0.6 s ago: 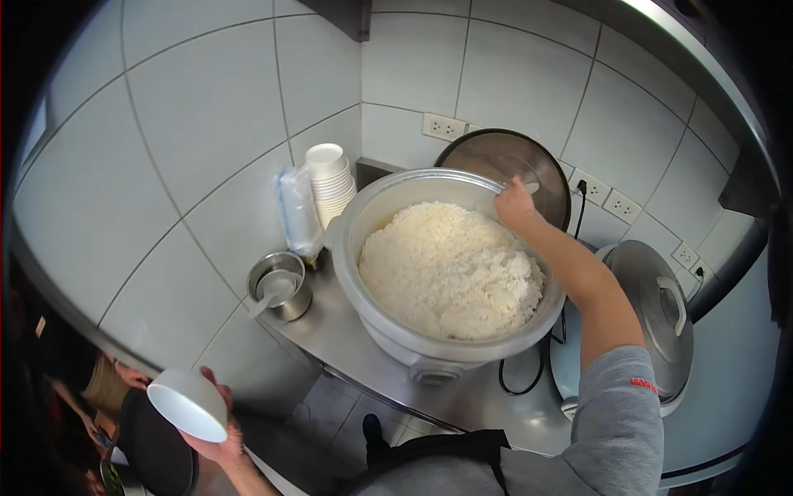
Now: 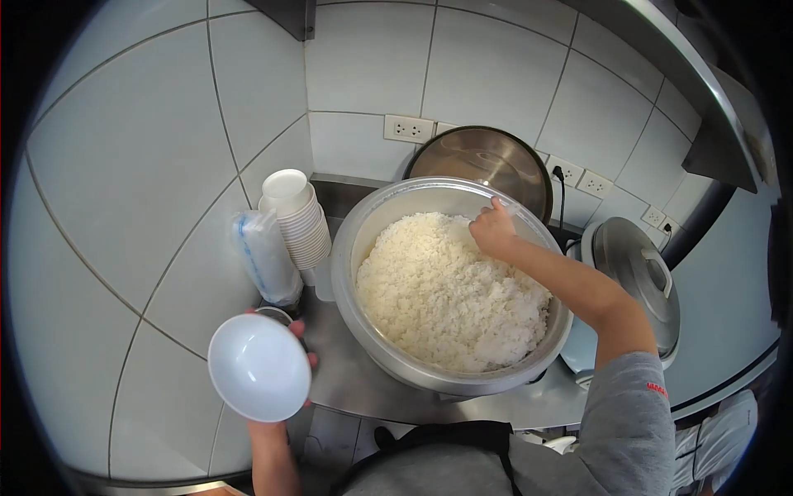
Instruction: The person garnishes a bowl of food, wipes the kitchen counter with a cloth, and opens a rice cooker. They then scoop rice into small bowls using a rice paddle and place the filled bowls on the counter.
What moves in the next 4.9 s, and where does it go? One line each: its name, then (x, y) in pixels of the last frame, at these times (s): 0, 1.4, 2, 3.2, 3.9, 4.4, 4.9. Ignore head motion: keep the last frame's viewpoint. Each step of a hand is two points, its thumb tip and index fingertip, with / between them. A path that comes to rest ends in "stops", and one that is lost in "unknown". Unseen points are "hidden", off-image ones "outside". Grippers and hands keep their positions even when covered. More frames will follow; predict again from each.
small white bowl: (259, 367) (416, 232) (358, 194) (400, 235) (411, 236) (374, 220) (356, 222)
white plastic rice paddle: (481, 228) (453, 209) (448, 215) (455, 344) (440, 218) (456, 186) (389, 225)
left hand: (219, 352)/(248, 311) (387, 206)/(423, 209) (319, 172)/(365, 174) (357, 201)/(409, 206) (383, 211)/(418, 213) (339, 195)/(381, 196) (313, 198)/(362, 196)
right hand: (483, 234)/(484, 236) (487, 218)/(470, 201) (446, 216)/(447, 215) (467, 333)/(460, 334) (483, 235)/(460, 213) (475, 200)/(456, 190) (416, 255)/(417, 252)

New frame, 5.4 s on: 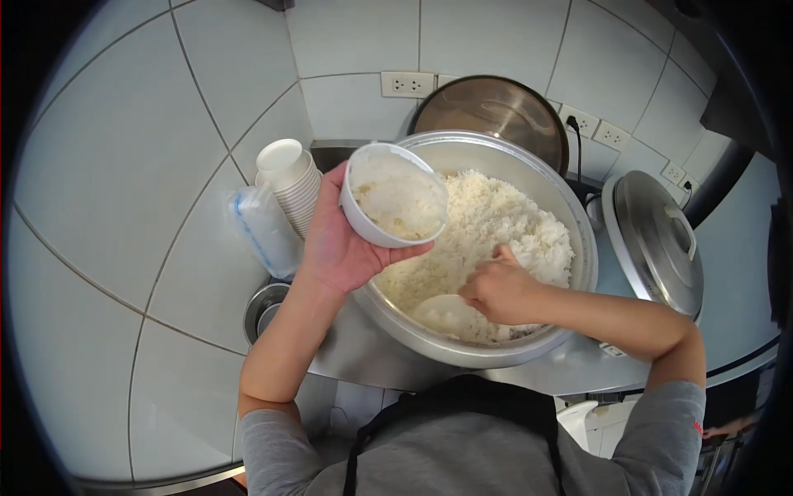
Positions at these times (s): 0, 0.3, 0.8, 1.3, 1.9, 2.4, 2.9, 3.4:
small white bowl: (394, 196) (382, 208) (391, 196) (387, 202) (372, 203) (368, 298) (388, 439) (333, 426)
white plastic rice paddle: (456, 310) (496, 202) (424, 195) (433, 201) (409, 217) (421, 327) (434, 483) (367, 461)
left hand: (346, 165)/(408, 165) (326, 174)/(378, 173) (349, 165)/(397, 165) (342, 165)/(396, 164) (307, 208)/(352, 165) (287, 299)/(358, 243) (309, 422)/(384, 395) (258, 414)/(322, 389)
right hand: (479, 305)/(482, 308) (523, 210)/(515, 209) (474, 233)/(443, 200) (491, 222)/(455, 191) (462, 268)/(437, 213) (497, 329)/(466, 321) (513, 469)/(465, 476) (454, 467)/(406, 448)

